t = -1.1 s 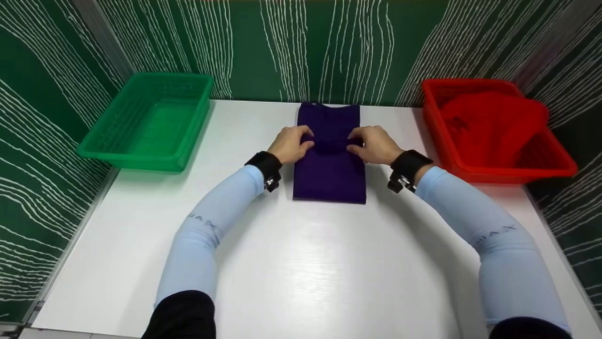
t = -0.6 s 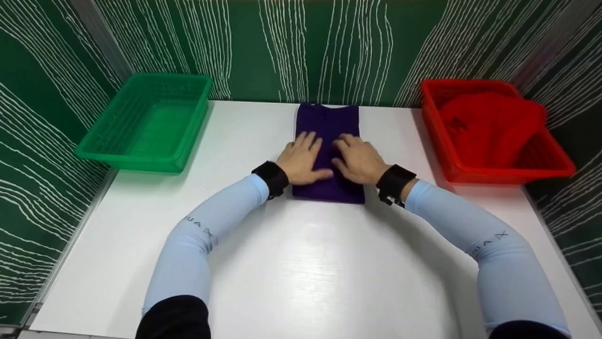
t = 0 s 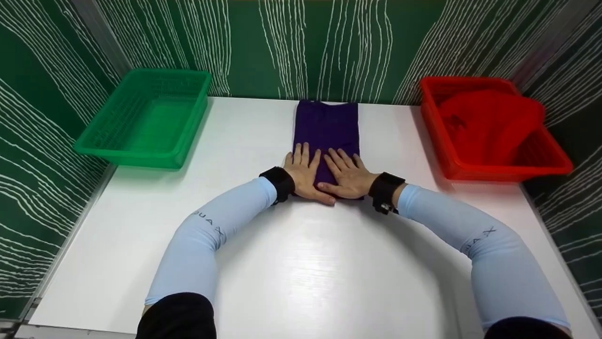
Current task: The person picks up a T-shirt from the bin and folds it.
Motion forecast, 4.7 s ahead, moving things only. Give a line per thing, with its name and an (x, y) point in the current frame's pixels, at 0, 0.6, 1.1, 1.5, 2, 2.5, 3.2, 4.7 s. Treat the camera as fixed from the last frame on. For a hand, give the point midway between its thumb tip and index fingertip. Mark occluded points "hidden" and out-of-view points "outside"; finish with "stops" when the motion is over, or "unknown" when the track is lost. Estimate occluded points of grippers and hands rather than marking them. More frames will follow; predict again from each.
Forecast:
purple T-shirt: (326, 148) (326, 150) (326, 151) (326, 145) (326, 158) (329, 168) (332, 153) (325, 161)
left hand: (338, 174) (318, 177) (319, 179) (317, 179) (297, 192) (305, 189) (316, 129) (334, 163)
right hand: (334, 169) (357, 180) (359, 186) (360, 181) (372, 199) (376, 184) (370, 127) (333, 152)

